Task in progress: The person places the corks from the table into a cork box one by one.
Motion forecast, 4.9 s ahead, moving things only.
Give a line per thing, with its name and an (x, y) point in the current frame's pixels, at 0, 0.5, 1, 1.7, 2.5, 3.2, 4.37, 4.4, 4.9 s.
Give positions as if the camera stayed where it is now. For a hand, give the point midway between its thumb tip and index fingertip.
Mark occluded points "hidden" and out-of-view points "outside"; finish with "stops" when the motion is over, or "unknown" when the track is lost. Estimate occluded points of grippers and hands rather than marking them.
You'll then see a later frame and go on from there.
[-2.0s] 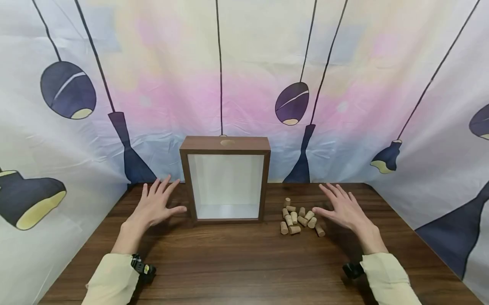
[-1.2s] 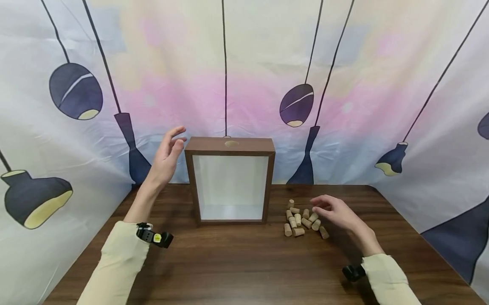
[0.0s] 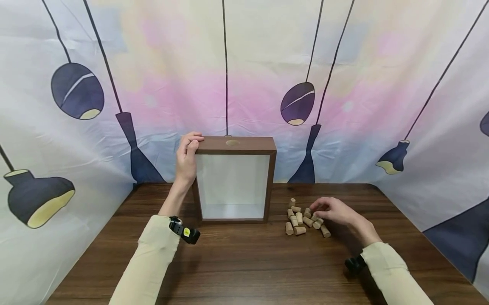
wine cork: (315, 217) (317, 215) (316, 201) (303, 159) (263, 134) (243, 140) (253, 207) stops
right hand: (307, 213) (309, 214) (308, 199) (296, 159) (255, 134) (234, 139) (239, 140) (241, 140) (264, 149)

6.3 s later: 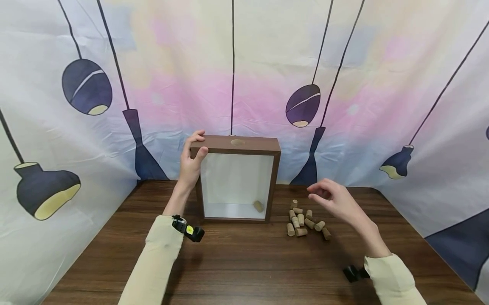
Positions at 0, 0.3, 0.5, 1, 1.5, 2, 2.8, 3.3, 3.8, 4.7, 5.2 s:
wine cork: (319, 225) (319, 225) (319, 225) (319, 225) (319, 226) (318, 223) (306, 193) (294, 170) (275, 152) (245, 137) (243, 138)
right hand: (303, 195) (306, 202) (308, 206) (310, 215) (312, 223) (312, 220) (301, 192) (287, 172) (269, 154) (236, 138) (234, 139)

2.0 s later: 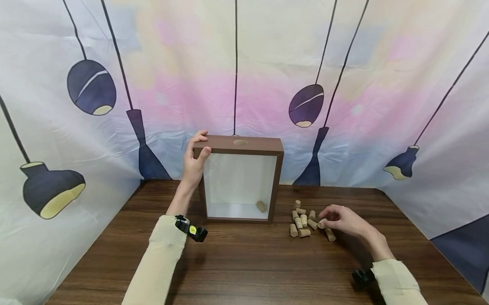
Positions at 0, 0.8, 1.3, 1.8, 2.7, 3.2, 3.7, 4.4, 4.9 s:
wine cork: (322, 224) (309, 194) (297, 171) (278, 152) (248, 137) (246, 138) (227, 212) stops
right hand: (315, 221) (304, 192) (290, 172) (272, 154) (239, 139) (237, 139) (237, 141) (264, 143) (281, 151)

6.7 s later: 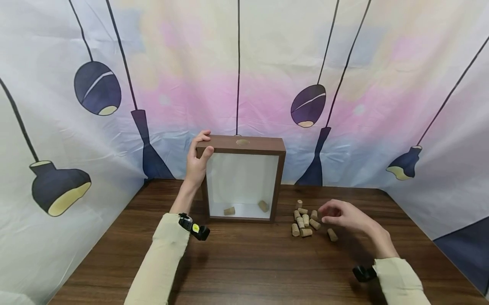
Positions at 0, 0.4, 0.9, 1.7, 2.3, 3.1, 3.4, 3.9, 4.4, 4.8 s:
wine cork: (332, 235) (332, 235) (332, 234) (322, 215) (311, 196) (296, 156) (285, 143) (262, 133) (249, 136) (249, 136)
right hand: (316, 216) (319, 229) (323, 236) (314, 215) (303, 197) (290, 159) (278, 146) (255, 136) (240, 138) (240, 138)

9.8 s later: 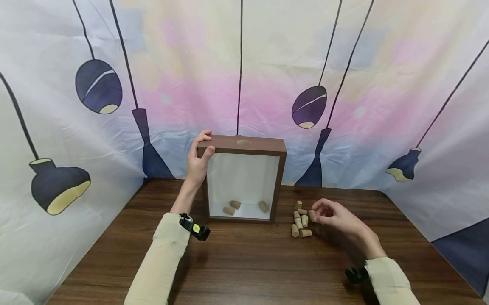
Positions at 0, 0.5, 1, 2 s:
wine cork: (313, 216) (308, 204) (305, 178) (271, 136)
right hand: (308, 215) (304, 203) (300, 176) (266, 136)

